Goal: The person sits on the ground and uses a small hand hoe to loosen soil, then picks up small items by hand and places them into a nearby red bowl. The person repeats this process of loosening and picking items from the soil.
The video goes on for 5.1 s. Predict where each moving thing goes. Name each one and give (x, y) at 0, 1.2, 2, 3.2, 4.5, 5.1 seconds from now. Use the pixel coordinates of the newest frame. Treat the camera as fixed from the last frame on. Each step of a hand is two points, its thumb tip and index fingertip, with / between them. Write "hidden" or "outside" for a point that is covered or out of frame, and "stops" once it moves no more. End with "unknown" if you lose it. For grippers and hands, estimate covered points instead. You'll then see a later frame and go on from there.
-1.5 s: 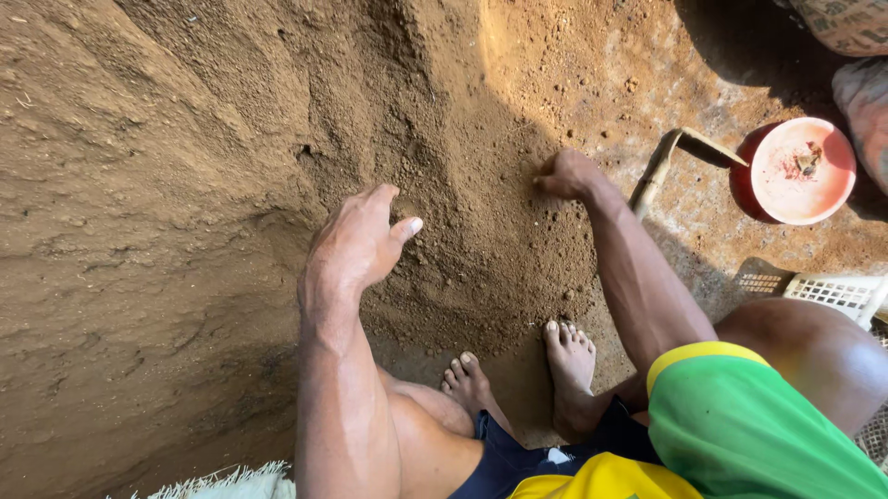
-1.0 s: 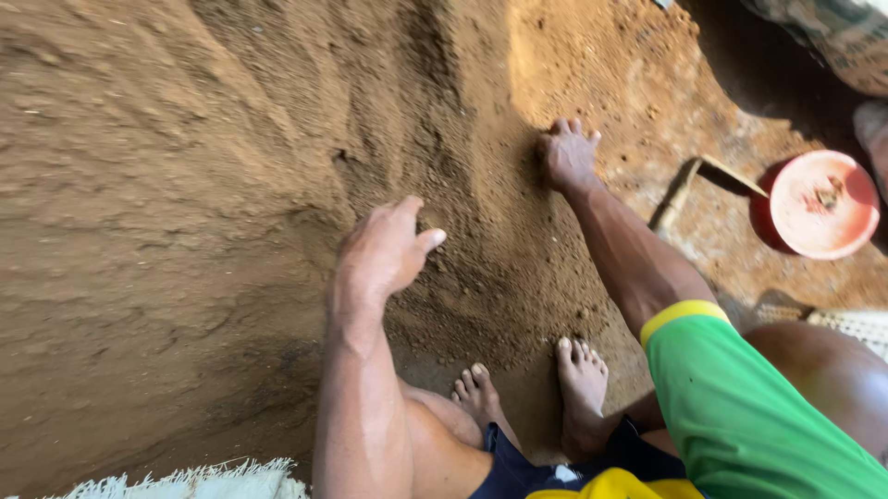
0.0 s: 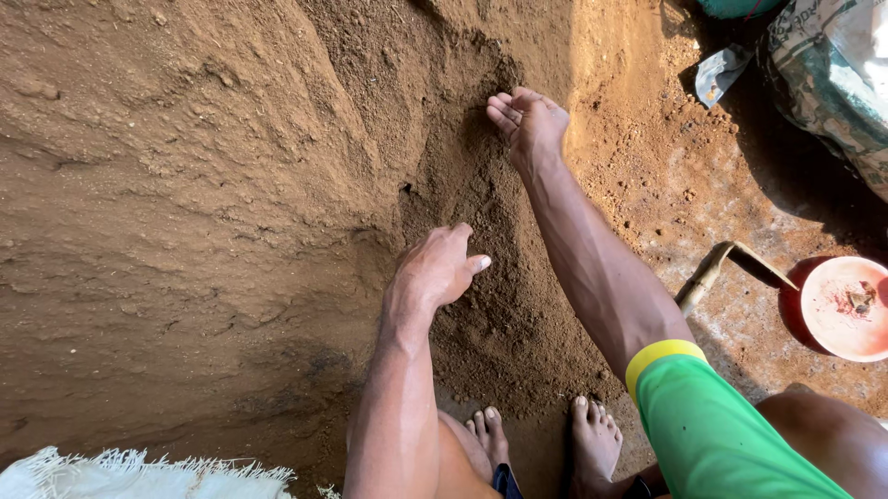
left hand: (479, 262)/(463, 245) (472, 251)/(455, 227) (479, 257)/(459, 235) (483, 255)/(462, 237) (472, 258)/(457, 241) (483, 270)/(480, 248)
right hand: (518, 97)/(515, 87) outside outside/(436, 3) (656, 203)/(632, 216) (548, 234)/(537, 239) (586, 257)/(575, 251)

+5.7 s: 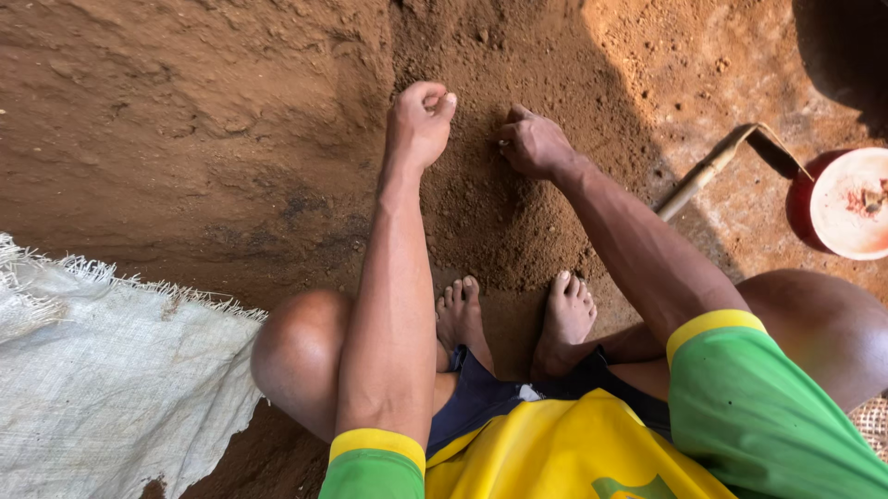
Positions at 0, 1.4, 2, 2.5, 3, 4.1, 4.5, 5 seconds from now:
small white fragment: (504, 143) hidden (473, 92) hidden hidden (870, 215) stops
left hand: (450, 103)/(444, 99) (423, 158)/(399, 136) (434, 144)/(400, 127) (447, 118)/(408, 116) (511, 133)/(491, 107) (492, 110)/(497, 108) (489, 99)/(498, 120) (541, 123)/(538, 136)
right hand: (511, 144)/(495, 140) (439, 106)/(437, 107) (465, 95)/(462, 93) (520, 4)/(522, 3) (655, 97)/(655, 96) (563, 129)/(552, 118) (541, 121)/(545, 132) (546, 135)/(545, 133)

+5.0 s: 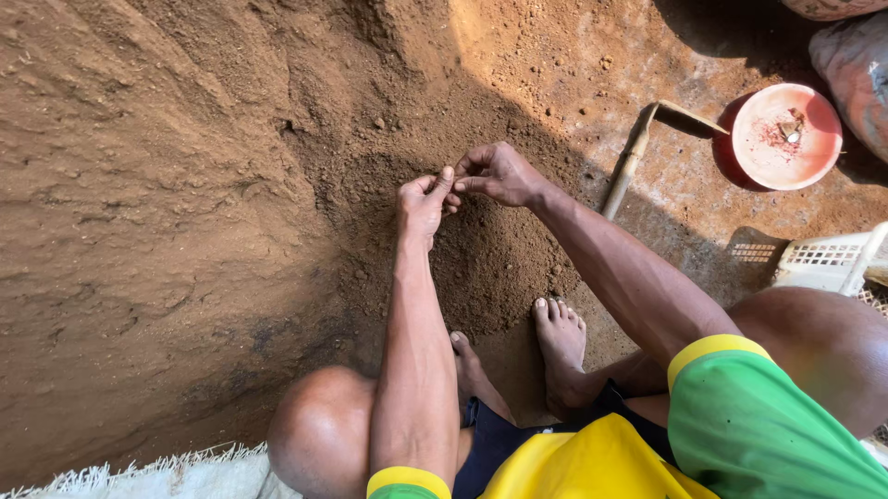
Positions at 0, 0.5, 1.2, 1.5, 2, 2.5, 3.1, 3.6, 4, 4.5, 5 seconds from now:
small brown stone: hidden hidden hidden hidden hidden hidden hidden (433, 182) (505, 192) (485, 197) hidden
left hand: (450, 177)/(453, 187) (409, 143)/(371, 117) (463, 222)/(410, 214) (469, 178)/(452, 169) (468, 171)/(457, 141) (465, 179)/(467, 158) (424, 166)/(442, 169) (432, 173)/(445, 163) (432, 174)/(425, 156) (419, 187)/(414, 179) (451, 232)/(445, 207)
right hand: (457, 186)/(456, 184) (754, 136)/(756, 133) (480, 174)/(494, 179) (507, 147)/(495, 154) (488, 158)/(466, 147) (471, 149)/(464, 142) (474, 181)/(470, 192) (446, 178)/(438, 161) (504, 168)/(493, 170) (486, 187)/(484, 185) (471, 218)/(465, 217)

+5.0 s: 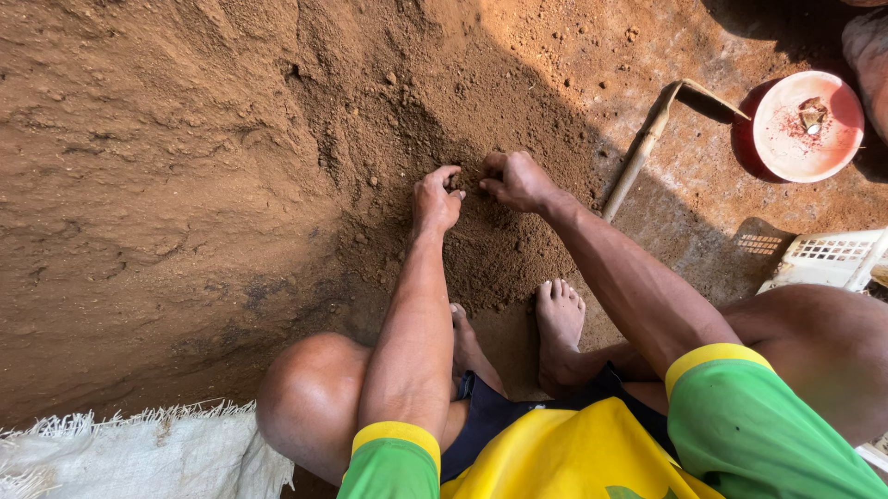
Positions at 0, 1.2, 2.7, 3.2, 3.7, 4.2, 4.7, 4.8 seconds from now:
left hand: (463, 195)/(459, 170) (492, 169)/(495, 162) (470, 157)/(469, 176) (393, 161)/(392, 162) (409, 176)/(405, 173) stops
right hand: (485, 181)/(479, 180) (751, 133)/(755, 128) (536, 184)/(530, 183) (469, 189)/(468, 191) (456, 194)/(451, 199) (456, 191)/(437, 197) (457, 200)/(459, 200) (451, 194)/(450, 196)

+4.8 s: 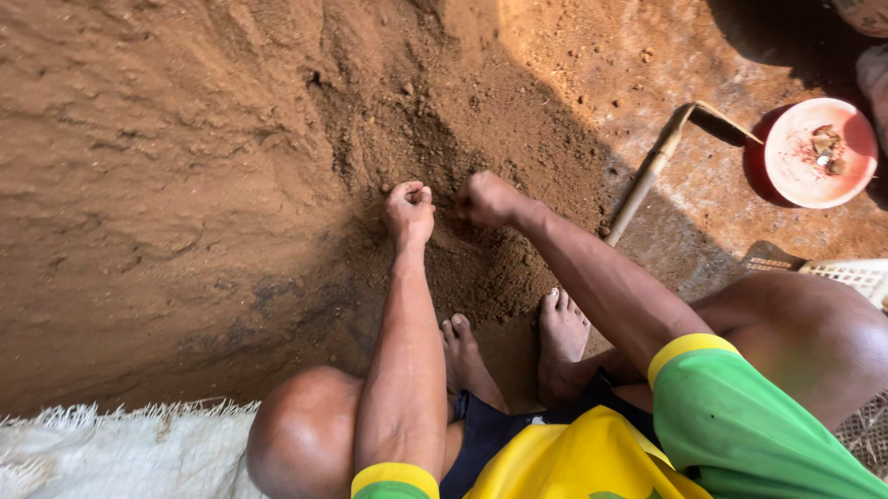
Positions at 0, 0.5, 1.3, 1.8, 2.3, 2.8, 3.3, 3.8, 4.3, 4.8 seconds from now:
left hand: (427, 187)/(422, 183) (444, 185)/(439, 179) (460, 181)/(436, 175) (465, 176)/(433, 171) (492, 148)/(438, 151) (501, 180)/(458, 164) (508, 157)/(506, 161) (416, 201)/(404, 174) (348, 244)/(357, 244) (462, 218)/(415, 225)
right hand: (467, 205)/(466, 207) (525, 136)/(522, 131) (552, 124)/(551, 126) (547, 103)/(546, 105) (768, 116)/(764, 111) (513, 120)/(518, 117) (540, 125)/(521, 126) (470, 139)/(460, 143) (440, 155)/(437, 166) (508, 160)/(528, 138)

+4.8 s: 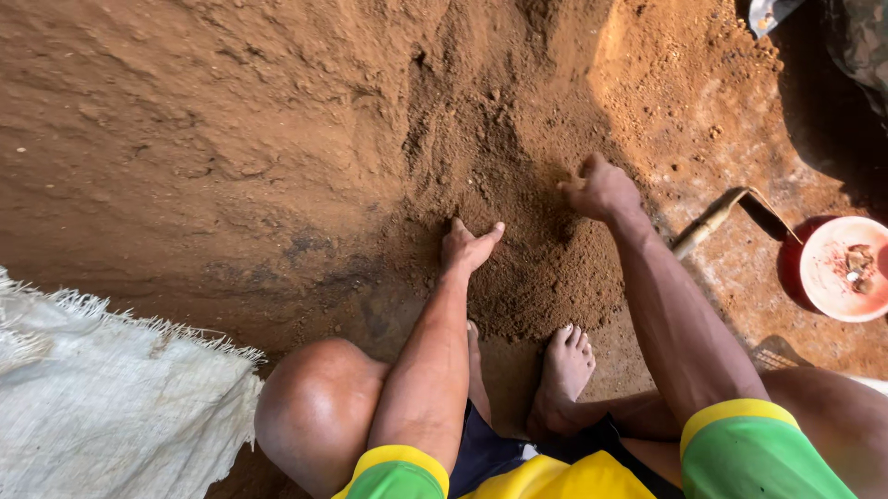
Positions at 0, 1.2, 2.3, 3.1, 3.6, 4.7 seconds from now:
left hand: (500, 225)/(451, 220) (591, 178)/(555, 127) (533, 138)/(540, 132) (540, 242)/(473, 205) (529, 238)/(505, 240) (530, 164)/(542, 189)
right hand: (563, 185)/(587, 172) (658, 167)/(640, 151) (614, 128)/(605, 167) (600, 187)/(595, 204) (535, 265)/(556, 246) (624, 250)/(614, 255)

